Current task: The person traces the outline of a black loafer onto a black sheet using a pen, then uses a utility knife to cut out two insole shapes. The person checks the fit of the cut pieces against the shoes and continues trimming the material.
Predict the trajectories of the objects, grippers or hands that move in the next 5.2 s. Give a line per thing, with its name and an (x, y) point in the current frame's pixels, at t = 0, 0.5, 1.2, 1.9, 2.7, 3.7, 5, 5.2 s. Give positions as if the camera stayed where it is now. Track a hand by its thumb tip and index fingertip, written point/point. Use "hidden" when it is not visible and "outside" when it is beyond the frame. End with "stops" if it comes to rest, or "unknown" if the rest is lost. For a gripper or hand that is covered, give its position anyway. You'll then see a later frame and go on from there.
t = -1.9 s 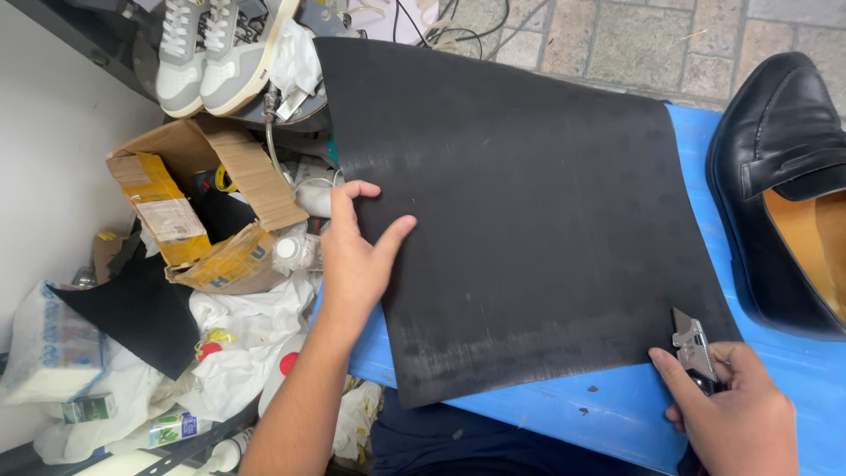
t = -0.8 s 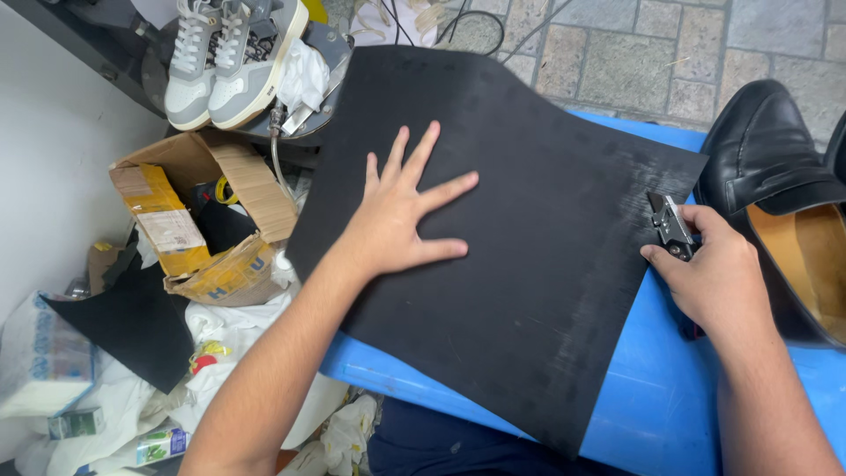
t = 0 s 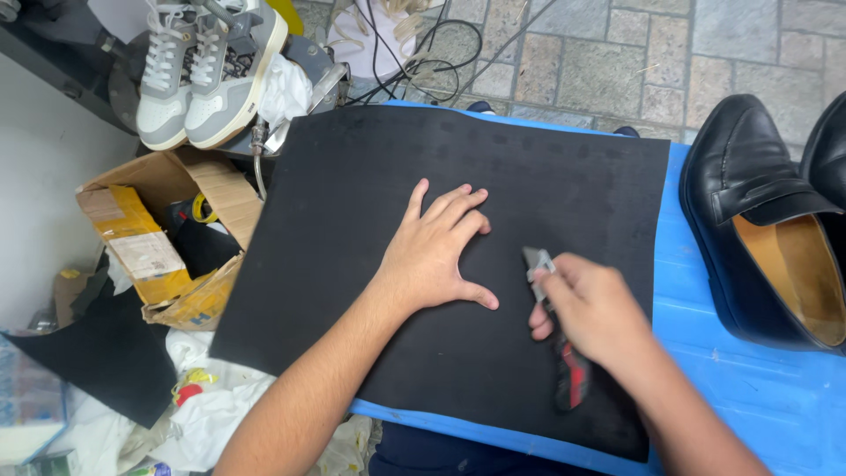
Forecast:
red and black utility knife: (560, 331) (526, 335) (510, 335) (505, 332) (500, 331) (520, 360) (533, 312) (537, 312)
left hand: (494, 311)/(483, 231) (497, 312)/(505, 228) (494, 282)/(506, 232) (492, 284)/(506, 234) (492, 282)/(505, 238) (489, 273)/(505, 237) stops
right hand: (540, 271)/(535, 289) (526, 278)/(519, 295) (513, 271)/(516, 290) (513, 280)/(506, 291) (508, 273)/(502, 288) (498, 296)/(512, 314) (527, 324)/(551, 334) (533, 325)/(552, 323)

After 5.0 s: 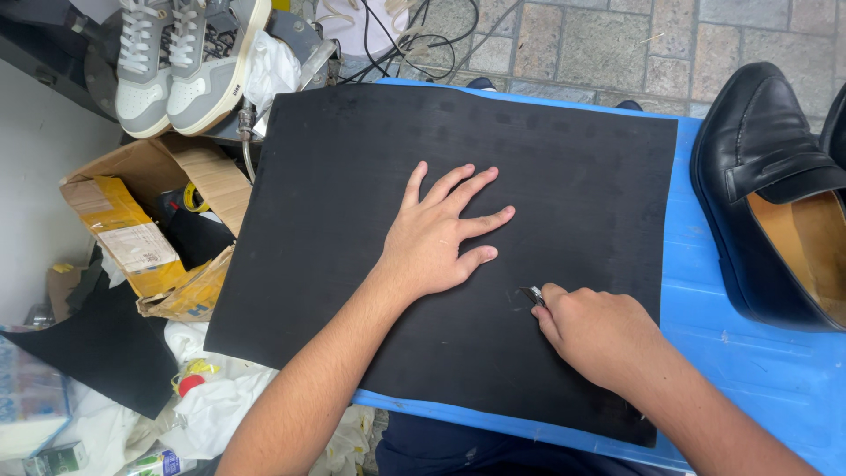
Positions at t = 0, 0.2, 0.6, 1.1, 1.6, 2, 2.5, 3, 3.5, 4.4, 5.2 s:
red and black utility knife: (541, 299) (545, 299) (565, 303) (574, 305) (579, 307) (602, 312) (623, 320) (649, 325) (665, 328) (732, 351) (811, 379)
left hand: (493, 257)/(510, 218) (494, 257)/(511, 218) (497, 256)/(513, 217) (543, 344)/(532, 217) (539, 348)/(533, 217) (540, 350)/(532, 217) (538, 353)/(532, 219) (537, 350)/(535, 219) (535, 349)/(532, 217) (586, 367)/(635, 271) (659, 389)/(699, 238)
right hand: (535, 311)/(559, 321) (541, 313)/(561, 310) (567, 316)/(577, 304) (581, 319)/(590, 303) (581, 323)/(592, 311) (605, 327)/(610, 313) (628, 335)/(634, 323) (665, 342)/(651, 320) (698, 344)/(665, 321) (707, 359)/(737, 347) (645, 342)/(635, 316)

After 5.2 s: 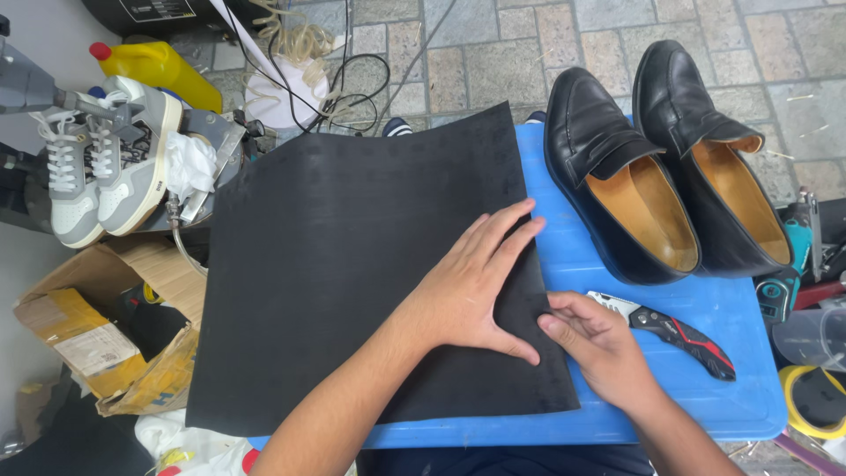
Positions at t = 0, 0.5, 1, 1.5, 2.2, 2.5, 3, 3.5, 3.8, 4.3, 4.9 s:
large black rubber sheet: (377, 275) (377, 277) (378, 276) (378, 272) (368, 276) (367, 274) (365, 274) (363, 274) (360, 276) (358, 279) (365, 280)
left hand: (536, 364)/(536, 224) (534, 350)/(535, 278) (530, 334)/(531, 291) (526, 325)/(534, 290) (526, 300)/(528, 280) (520, 292)/(518, 286) (519, 300)/(520, 288) (508, 293)/(512, 290) (508, 300)/(500, 297) (465, 302)/(454, 288) (475, 279)/(467, 268)
right hand: (550, 324)/(539, 302) (533, 327)/(532, 322) (525, 326)/(536, 304) (528, 319)/(529, 309) (536, 304)/(536, 289) (530, 301)/(523, 292) (534, 299)/(523, 296) (519, 301)/(515, 300) (529, 302)/(523, 305) (534, 301)/(530, 303) (505, 312)/(502, 288)

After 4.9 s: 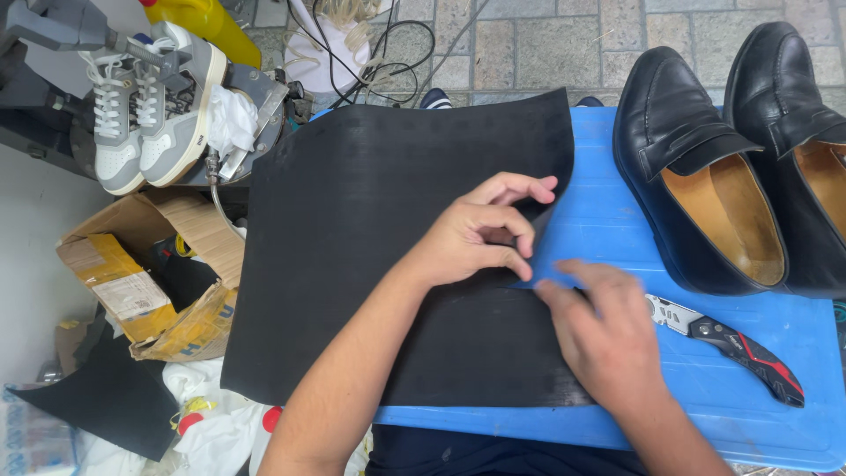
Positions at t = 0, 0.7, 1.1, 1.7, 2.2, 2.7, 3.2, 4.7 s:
large black rubber sheet: (403, 258) (389, 261) (387, 254) (364, 247) (358, 248) (379, 259) (353, 269) (386, 267)
left hand: (526, 269)/(519, 256) (489, 335)/(427, 228) (502, 319)/(423, 237) (502, 316)/(423, 237) (502, 280)/(462, 261) (482, 288)/(460, 279) (439, 274)/(436, 252) (439, 284)/(444, 258)
right hand: (552, 306)/(553, 281) (520, 292)/(518, 288) (499, 288)/(503, 270) (489, 268)/(498, 254) (490, 272)/(505, 259) (487, 315)/(517, 291) (484, 309)/(497, 296) (491, 324)/(506, 306)

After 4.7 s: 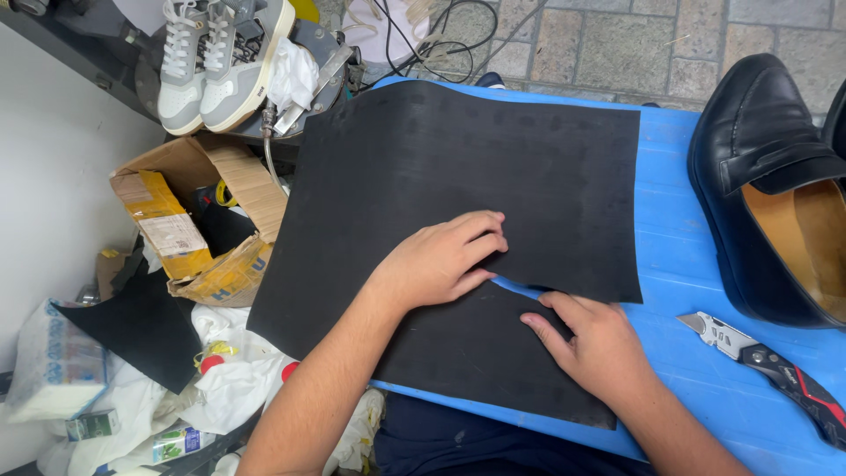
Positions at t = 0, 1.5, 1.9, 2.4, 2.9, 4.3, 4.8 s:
large black rubber sheet: (456, 251) (396, 257) stops
black half-sole piece: hidden hidden (575, 241) (600, 233) (757, 232) (503, 230) (489, 227)
black leather loafer: (835, 130) (835, 130) (835, 130) (835, 130) (835, 130) (835, 130) (771, 167)
left hand: (487, 276)/(497, 251) (487, 281)/(484, 186) (485, 288)/(484, 185) (484, 286)/(485, 184) (477, 286)/(481, 183) (440, 195)/(468, 205) (436, 188)/(474, 194)
right hand: (529, 323)/(545, 308) (492, 263)/(485, 233) (498, 231)/(498, 225) (622, 179)/(617, 183) outside (610, 283)/(638, 240) unknown

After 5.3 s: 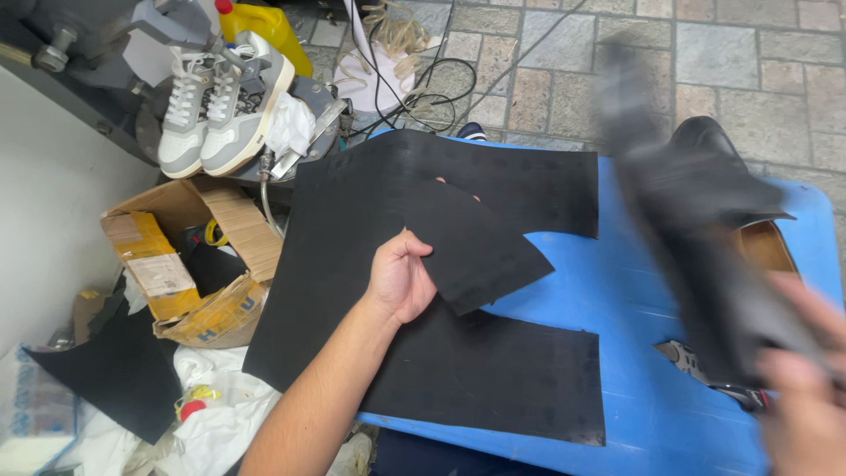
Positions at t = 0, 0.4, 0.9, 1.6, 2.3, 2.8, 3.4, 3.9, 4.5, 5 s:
black half-sole piece: (473, 249) (484, 218) (496, 219) (494, 216) (489, 204) (488, 206) (488, 202) (488, 202) (498, 211) (433, 236)
black leather loafer: (694, 238) (528, 269) (504, 290) (511, 287) (507, 276) (506, 277) (502, 273) (500, 274) (503, 284) (475, 280)
left hand: (422, 248)/(444, 189) (446, 216)/(417, 169) (462, 215)/(437, 172) (465, 234)/(450, 207) (454, 218)/(451, 200) (462, 228)/(448, 217) (472, 233)/(452, 212) (467, 223)/(452, 211) (472, 237)/(451, 197) (444, 244)/(441, 184)
right hand: (732, 344)/(771, 363) (614, 303)/(604, 317) (579, 275)/(564, 249) (538, 238)/(552, 224) (529, 213)/(545, 211) (527, 214)/(548, 207) (525, 217)/(550, 217) (525, 224)/(541, 224) (524, 242)/(535, 203) (468, 328)/(488, 238)

